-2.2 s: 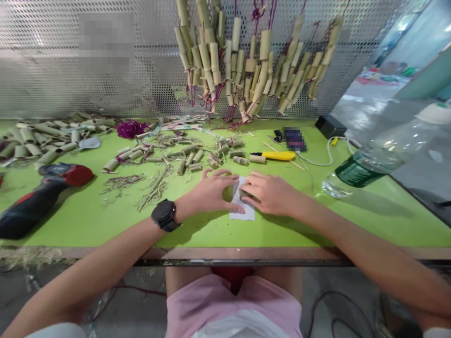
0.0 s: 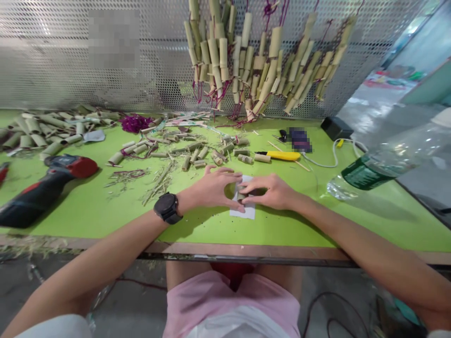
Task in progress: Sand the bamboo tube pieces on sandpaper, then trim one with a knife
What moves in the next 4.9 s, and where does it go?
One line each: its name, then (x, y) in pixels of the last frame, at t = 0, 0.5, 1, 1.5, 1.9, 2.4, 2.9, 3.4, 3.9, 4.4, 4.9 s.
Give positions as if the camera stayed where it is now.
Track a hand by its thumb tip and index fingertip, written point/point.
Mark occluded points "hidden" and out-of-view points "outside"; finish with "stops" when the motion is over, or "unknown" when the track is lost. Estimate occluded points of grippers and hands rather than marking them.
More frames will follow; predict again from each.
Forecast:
short bamboo tube piece: (245, 194) (251, 175) (252, 183) (245, 195) (256, 167) (246, 174) (247, 171) (246, 170) (246, 171) (245, 171) (244, 175)
left hand: (244, 210)/(244, 181) (241, 208)/(241, 179) (242, 207)/(240, 178) (242, 208)/(241, 182) (247, 206)/(241, 176) (248, 182)/(248, 170) (245, 178)/(245, 166) (245, 179)/(245, 164) (245, 179)/(244, 166) (244, 178)/(243, 168) (247, 182)/(244, 180)
right hand: (245, 195)/(241, 188) (246, 187)/(244, 178) (249, 185)/(244, 182) (243, 193)/(238, 190) (256, 161)/(251, 164) (253, 169)/(249, 173) (249, 175)/(248, 170) (251, 173)/(249, 171) (252, 172)/(248, 168) (250, 179)/(247, 166) (248, 178)/(238, 171)

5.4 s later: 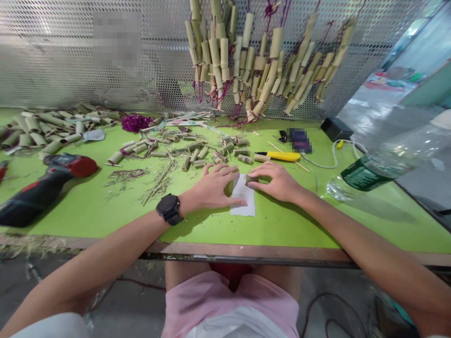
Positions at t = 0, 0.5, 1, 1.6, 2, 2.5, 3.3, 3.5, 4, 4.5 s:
short bamboo tube piece: (251, 179) (248, 190) (255, 178) (249, 189) (253, 180) (255, 181) (248, 196) (254, 181) (255, 180) (257, 171)
left hand: (247, 206)/(242, 176) (247, 207)/(242, 176) (246, 213)/(243, 176) (245, 216)/(244, 177) (246, 217)/(243, 177) stops
right hand: (247, 184)/(245, 179) (245, 191)/(241, 186) (248, 186)/(245, 182) (246, 192)/(243, 188) (246, 188)/(244, 184) (250, 185)/(248, 182) (245, 194)/(244, 190) (248, 188)/(247, 186) (248, 187)/(249, 185) (253, 172)/(251, 170)

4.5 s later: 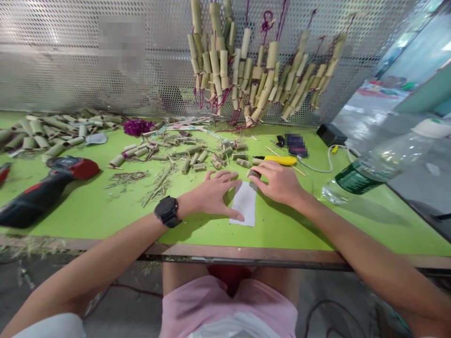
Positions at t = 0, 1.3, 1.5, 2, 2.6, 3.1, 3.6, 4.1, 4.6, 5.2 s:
short bamboo tube piece: (254, 175) (247, 177) (247, 176) (249, 187) (249, 190) (245, 199) (252, 184) (253, 183) (245, 196) (255, 180)
left hand: (243, 222)/(242, 183) (242, 183)/(241, 184) (245, 187)/(243, 187) (245, 211)/(242, 184) (245, 211)/(242, 184) (244, 212)/(242, 184) stops
right hand: (251, 176)/(249, 174) (248, 183)/(242, 175) (248, 182)/(242, 176) (245, 189)/(244, 187) (245, 192)/(243, 190) (242, 199)/(241, 197) (246, 191)/(245, 190) (246, 188)/(244, 183) (242, 194)/(240, 188) (248, 184)/(248, 182)

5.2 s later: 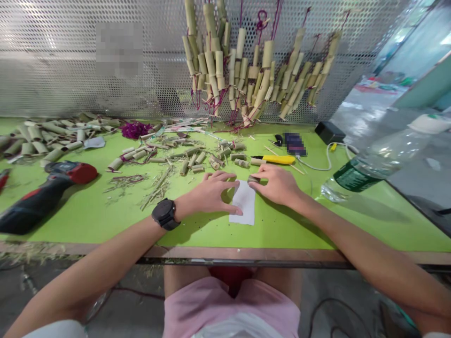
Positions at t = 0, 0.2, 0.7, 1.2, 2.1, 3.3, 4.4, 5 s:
short bamboo tube piece: (254, 179) (247, 192) (247, 193) (244, 197) (249, 190) (251, 186) (254, 180) (243, 203)
right hand: (247, 184)/(247, 182) (242, 194)/(241, 191) (241, 198)/(240, 192) (241, 198)/(240, 194) (245, 193)/(244, 192) (246, 188)/(247, 186) (250, 183)/(252, 180) (240, 205)/(239, 204)

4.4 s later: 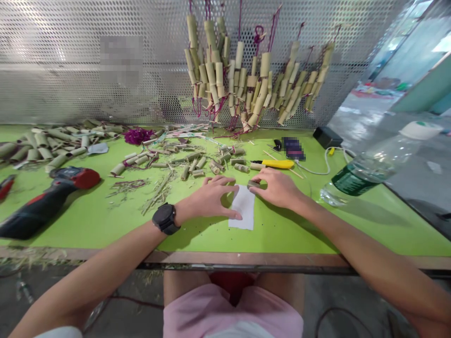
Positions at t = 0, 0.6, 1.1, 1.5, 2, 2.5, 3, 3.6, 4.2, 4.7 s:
short bamboo tube piece: (254, 184) (243, 207) (252, 188) (243, 206) (250, 190) (243, 205) (254, 182) (247, 200) (245, 202) (253, 183)
right hand: (249, 188)/(252, 184) (240, 209)/(239, 209) (248, 189)/(250, 185) (240, 208)/(238, 205) (246, 193)/(246, 189) (240, 208)/(240, 207) (250, 185)/(251, 182) (243, 202)/(243, 198) (240, 204)/(241, 201) (248, 186)/(248, 183)

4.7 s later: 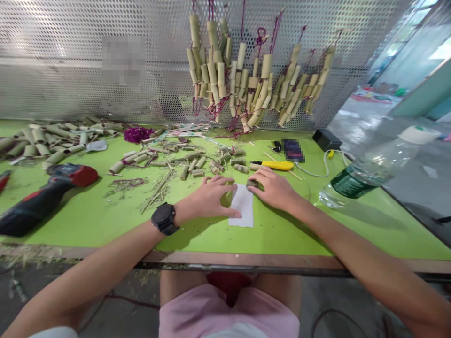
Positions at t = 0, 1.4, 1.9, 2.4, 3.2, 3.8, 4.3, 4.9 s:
short bamboo tube piece: (252, 183) (257, 179) (248, 195) (247, 181) (242, 190) (239, 185) (240, 182) (243, 185)
left hand: (241, 217)/(237, 190) (240, 219)/(239, 191) (242, 220)/(238, 190) (241, 220)/(239, 192) (241, 193)/(240, 186) (239, 190)/(241, 183) stops
right hand: (247, 186)/(247, 183) (252, 182)/(252, 179) (244, 195)/(245, 196) (247, 182)/(247, 170) (244, 189)/(241, 188) (242, 191)/(238, 182) (244, 188)/(241, 180) (241, 193)/(237, 185)

